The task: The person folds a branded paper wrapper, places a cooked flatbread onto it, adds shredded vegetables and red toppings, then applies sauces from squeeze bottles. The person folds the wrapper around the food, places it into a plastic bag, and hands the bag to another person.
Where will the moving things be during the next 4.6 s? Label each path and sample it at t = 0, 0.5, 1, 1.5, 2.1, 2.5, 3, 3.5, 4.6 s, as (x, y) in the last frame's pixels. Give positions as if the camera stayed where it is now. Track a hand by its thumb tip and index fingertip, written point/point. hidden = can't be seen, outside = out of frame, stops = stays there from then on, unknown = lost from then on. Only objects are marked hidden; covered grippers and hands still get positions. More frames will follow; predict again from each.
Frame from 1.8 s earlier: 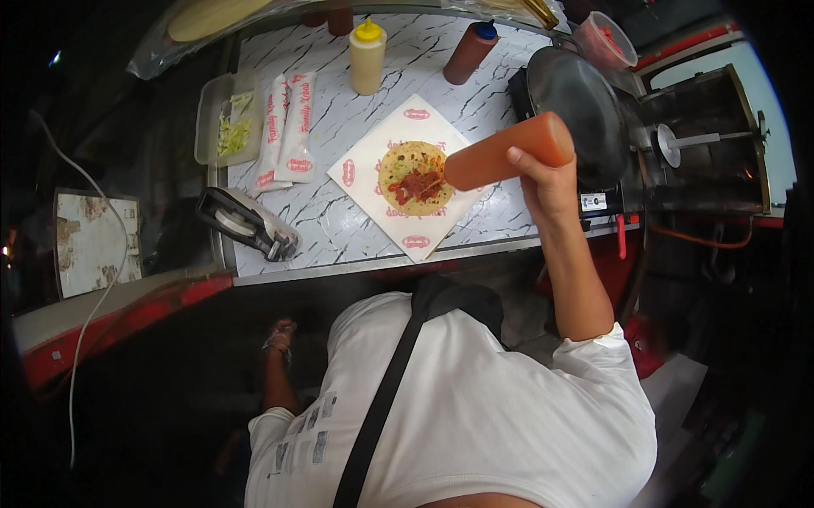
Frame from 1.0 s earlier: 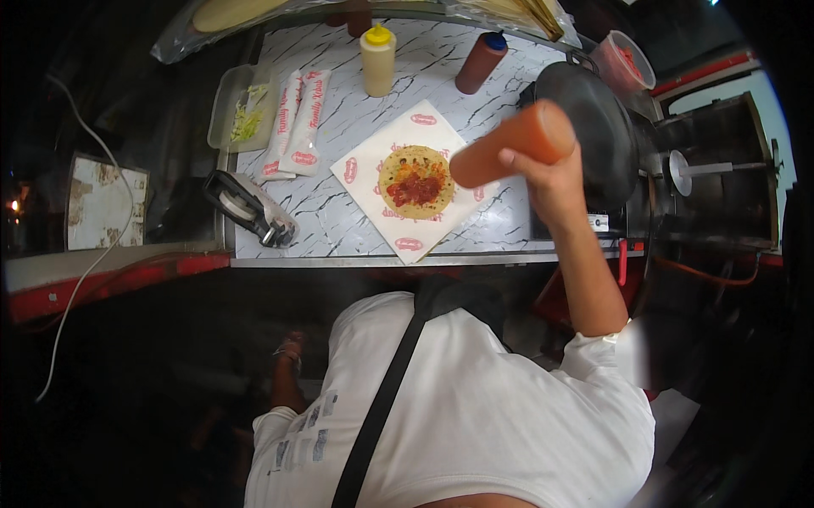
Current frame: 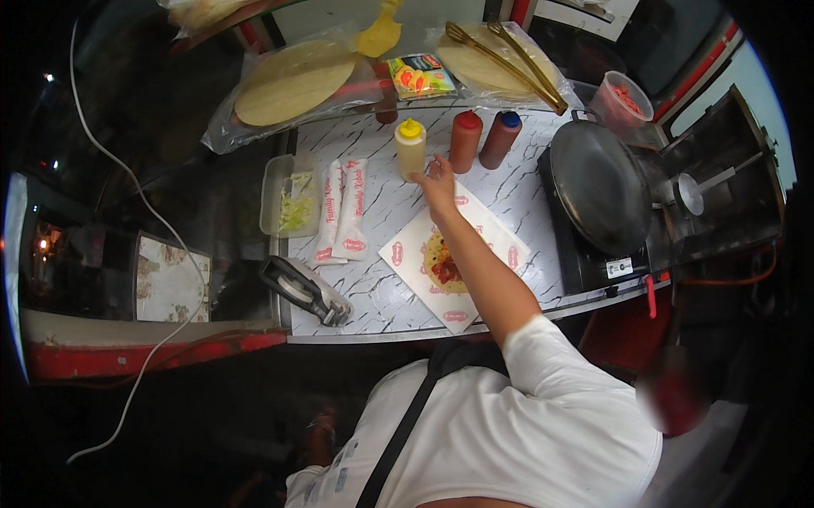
mayonnaise squeeze bottle with yellow cap: (411, 150) (529, 178) (593, 218) (531, 239) (540, 234) (535, 226) (505, 233) (529, 235) (412, 151)
left hand: (333, 407)/(330, 407) (322, 391)/(321, 392) (329, 379)/(327, 380) (331, 390)/(330, 388) (336, 387)/(333, 384) (337, 391)/(335, 388) (336, 392)/(335, 390) (337, 393)/(335, 390) (402, 300)/(405, 288)
right hand: (422, 166)/(436, 154) (517, 175)/(519, 152) (566, 227)/(593, 193) (530, 249)/(543, 221) (546, 239)/(557, 214) (538, 236)/(554, 207) (512, 234)/(526, 204) (532, 239)/(545, 202) (436, 149)/(424, 155)

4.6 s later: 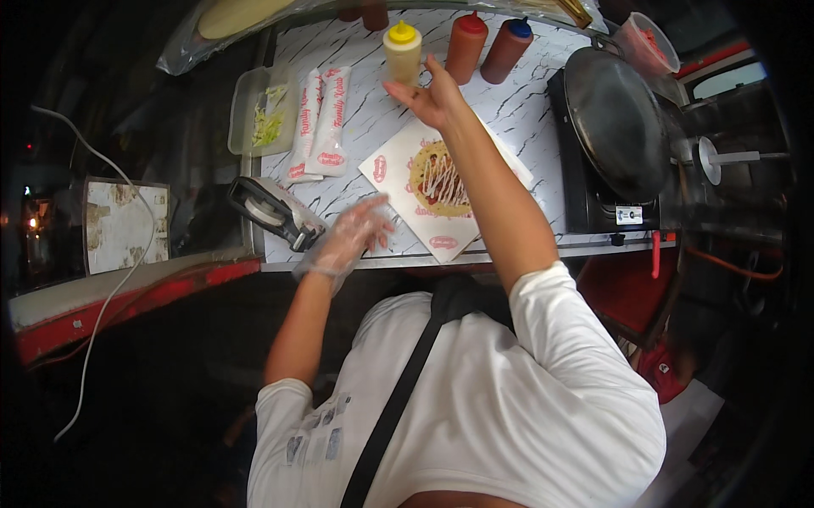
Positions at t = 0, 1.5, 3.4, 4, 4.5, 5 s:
cooked flatbread with toppings: (440, 179) (459, 171) (468, 183) (454, 212) hidden hidden
left hand: (385, 222)/(389, 208) (422, 187)/(422, 177) (434, 193)/(448, 179) (418, 234)/(434, 216) (434, 208)/(440, 199) (435, 200)/(440, 187)
right hand: (430, 57)/(417, 64) (537, 229)/(541, 222) (462, 238)/(456, 213) (440, 247)/(447, 241) (457, 203)/(461, 201) (456, 179)/(460, 171)

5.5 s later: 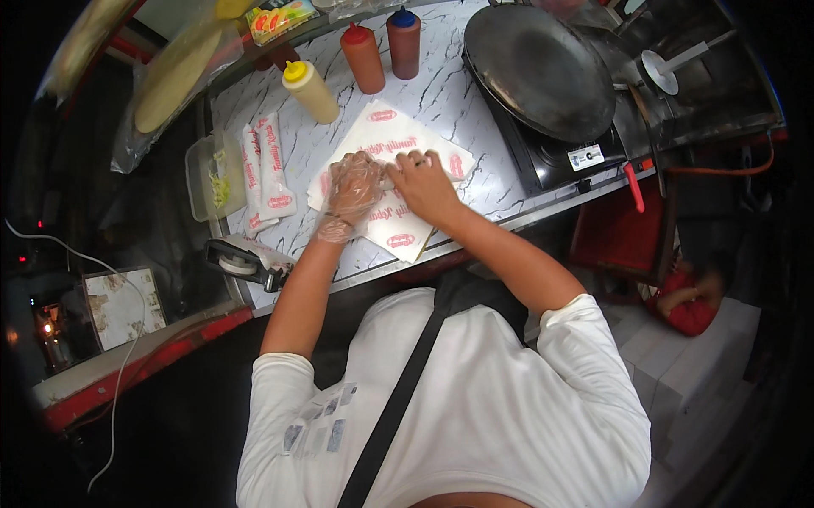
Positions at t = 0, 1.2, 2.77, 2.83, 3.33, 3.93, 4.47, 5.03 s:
branded paper wrapper for the small kebab: (389, 168) (390, 156) (316, 209) (302, 224) (239, 240) (311, 194) (386, 163) (400, 217)
left hand: (381, 179)/(380, 167) (360, 166)/(364, 154) (345, 249)/(347, 240) (317, 261)/(320, 252) (253, 279)/(257, 270) (318, 238)/(319, 236) (385, 199)/(377, 192) (382, 235)/(388, 224)
right hand: (402, 186)/(397, 170) (395, 167)/(390, 156) (335, 229)/(342, 217) (310, 239)/(315, 234) (292, 278)/(294, 276) (315, 230)/(338, 224) (382, 199)/(387, 179) (413, 226)/(410, 216)

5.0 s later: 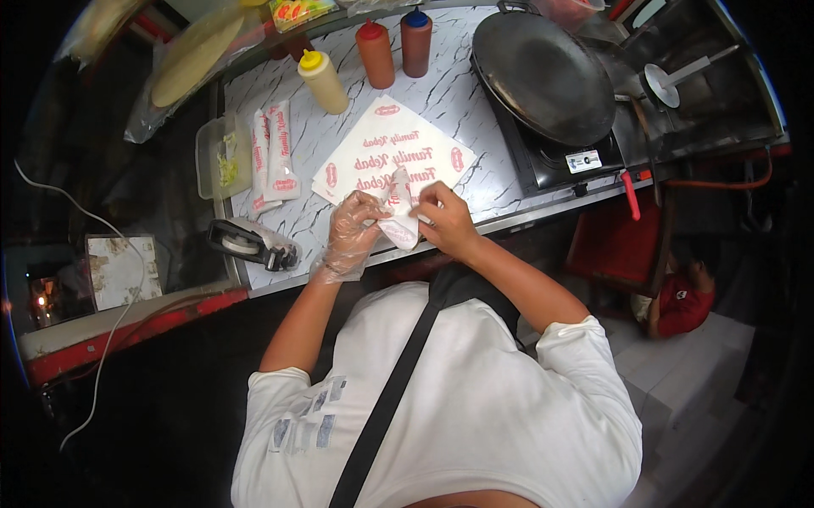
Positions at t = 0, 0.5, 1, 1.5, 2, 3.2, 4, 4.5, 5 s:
branded paper wrapper for the small kebab: (401, 208) (397, 197) (394, 196) (395, 197) (394, 197) (395, 199) (281, 138) (262, 133) (262, 133)
left hand: (381, 223)/(389, 213) (391, 214)/(384, 226) (419, 253)/(410, 214) (415, 254)/(414, 220) (416, 261)/(416, 223) (414, 265)/(413, 222) (320, 151)/(323, 125) (394, 189)/(377, 139) (380, 229)/(366, 170)
right hand: (413, 217)/(410, 206) (405, 200)/(414, 186) (394, 188)/(397, 170) (274, 276)/(270, 257) (291, 264)/(292, 263) (398, 189)/(414, 177) (497, 209)/(503, 193) (462, 209)/(460, 194) (364, 156)/(365, 167)

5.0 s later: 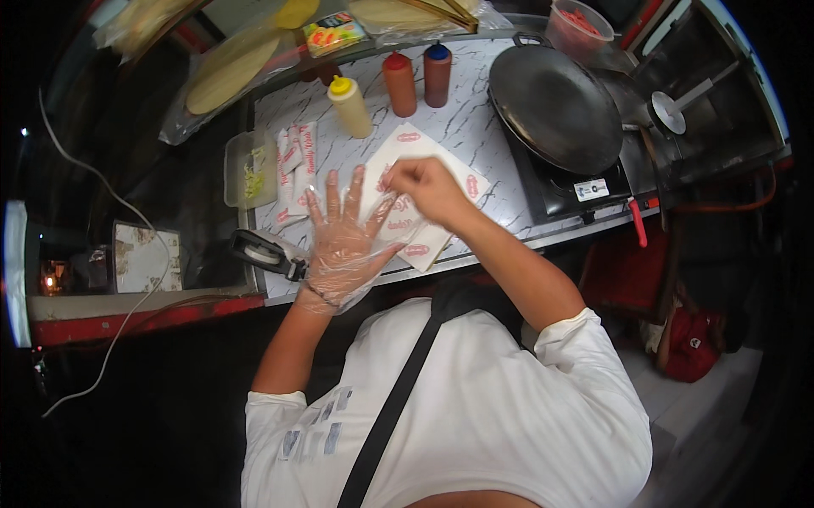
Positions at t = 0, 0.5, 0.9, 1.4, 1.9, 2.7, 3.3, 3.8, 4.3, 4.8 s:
colorful yellow food packet: (333, 34) (333, 34) (333, 34) (333, 34) (333, 34) (333, 34) (311, 68) (229, 74) stops
left hand: (397, 247)/(387, 191) (383, 256)/(385, 207) (394, 261)/(394, 212) (413, 262)/(411, 211) (376, 244)/(367, 194) (236, 240)/(268, 184) (193, 94)/(220, 76) (234, 155)/(231, 134) (278, 285)/(271, 269) (366, 295)/(361, 279)
right hand: (386, 178)/(386, 189) (340, 166)/(354, 174) (357, 127)/(361, 135) (378, 142)/(381, 158) (369, 151)/(364, 156) (328, 120)/(332, 108) (320, 77)/(295, 61) (57, 262)/(27, 269) (75, 251)/(58, 266) (460, 229)/(431, 205)

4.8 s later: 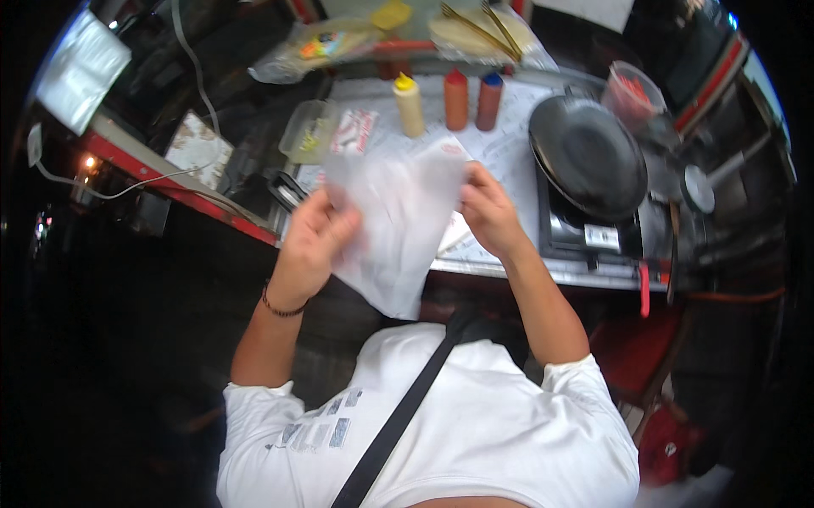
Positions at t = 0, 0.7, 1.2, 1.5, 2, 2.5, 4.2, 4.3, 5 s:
branded paper wrapper for the small kebab: (348, 130) (348, 130) (348, 130) (348, 130) (348, 130) (348, 130) (348, 130) (361, 130) (406, 212)
long kebab wrapped in branded paper: (361, 136) (361, 136) (361, 136) (364, 139) (422, 194) (421, 173) (410, 157) stops
translucent plastic bag: (394, 226) (399, 235) (344, 225) (301, 172) (335, 141) (415, 167) (414, 169) (415, 166) (406, 171)
left hand: (354, 217)/(356, 205) (375, 245)/(361, 236) (326, 221)/(322, 195) (279, 183)/(271, 160) (337, 173)/(315, 145) (405, 225)/(407, 197) (397, 222)/(390, 220) (397, 227)/(392, 222) (383, 209)/(386, 202)
right hand: (455, 207)/(439, 184) (411, 256)/(409, 250) (378, 205)/(384, 216) (348, 160)/(380, 138) (433, 211)/(433, 188) (430, 202)/(444, 177) (379, 181)/(382, 161) (363, 144)/(367, 130) (408, 220)/(422, 201)

